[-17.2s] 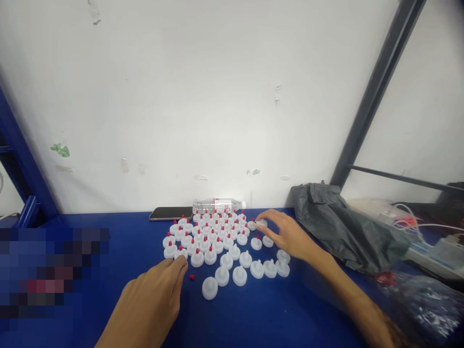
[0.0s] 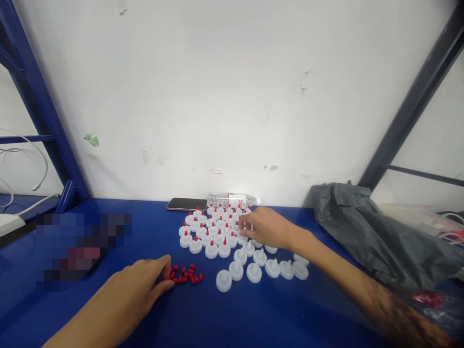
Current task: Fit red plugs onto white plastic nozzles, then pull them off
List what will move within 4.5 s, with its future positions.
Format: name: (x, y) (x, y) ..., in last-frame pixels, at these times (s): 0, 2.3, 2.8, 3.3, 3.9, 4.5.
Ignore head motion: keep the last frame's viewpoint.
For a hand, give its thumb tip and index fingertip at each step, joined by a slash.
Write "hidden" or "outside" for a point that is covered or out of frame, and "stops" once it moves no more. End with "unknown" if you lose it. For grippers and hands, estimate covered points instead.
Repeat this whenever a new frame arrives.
white plastic nozzle: hidden (216, 260) (241, 216) (238, 227) hidden hidden
right hand: (242, 232)/(242, 231) (212, 287)/(196, 253) (235, 214)/(235, 212) (236, 224)/(236, 226) (265, 213)/(267, 213) (266, 215)/(271, 215)

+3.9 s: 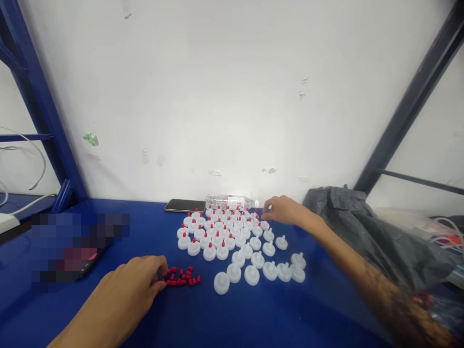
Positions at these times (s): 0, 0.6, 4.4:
white plastic nozzle: (265, 224) (265, 224) (228, 232)
left hand: (156, 279)/(162, 277) (163, 268)/(158, 277) unknown
right hand: (263, 215)/(265, 216) (264, 218)/(269, 217) (232, 237)/(220, 232)

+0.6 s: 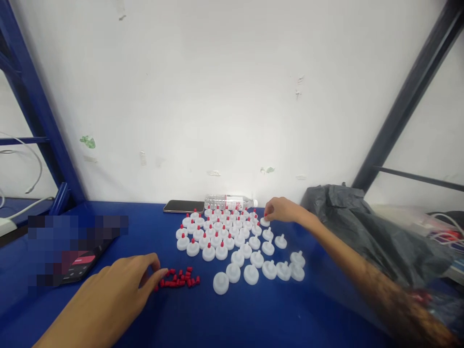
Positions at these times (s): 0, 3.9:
white plastic nozzle: (265, 221) (225, 232)
right hand: (263, 217)/(268, 216) (230, 237)/(218, 232)

